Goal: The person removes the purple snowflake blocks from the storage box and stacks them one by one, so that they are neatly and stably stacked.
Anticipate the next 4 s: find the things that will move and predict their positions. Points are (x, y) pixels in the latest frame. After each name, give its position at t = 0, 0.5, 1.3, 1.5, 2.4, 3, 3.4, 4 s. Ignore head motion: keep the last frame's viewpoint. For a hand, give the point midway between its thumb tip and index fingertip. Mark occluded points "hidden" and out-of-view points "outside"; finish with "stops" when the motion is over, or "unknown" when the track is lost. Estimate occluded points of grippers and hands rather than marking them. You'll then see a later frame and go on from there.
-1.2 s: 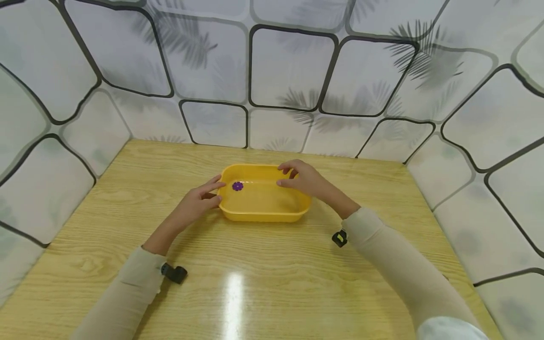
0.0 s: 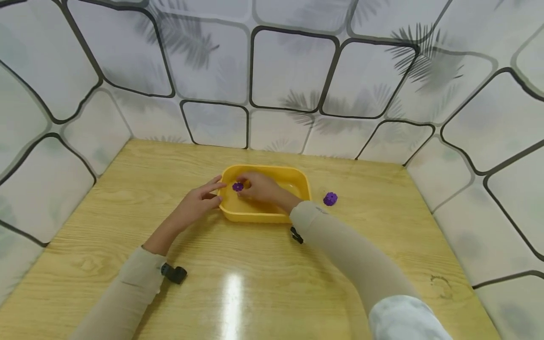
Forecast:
purple snowflake block: (238, 187) (237, 190) (238, 191) (238, 188) (259, 181) (307, 173) (330, 182) hidden
right hand: (237, 188) (236, 192) (236, 191) (236, 189) (258, 184) (304, 175) (326, 184) unknown

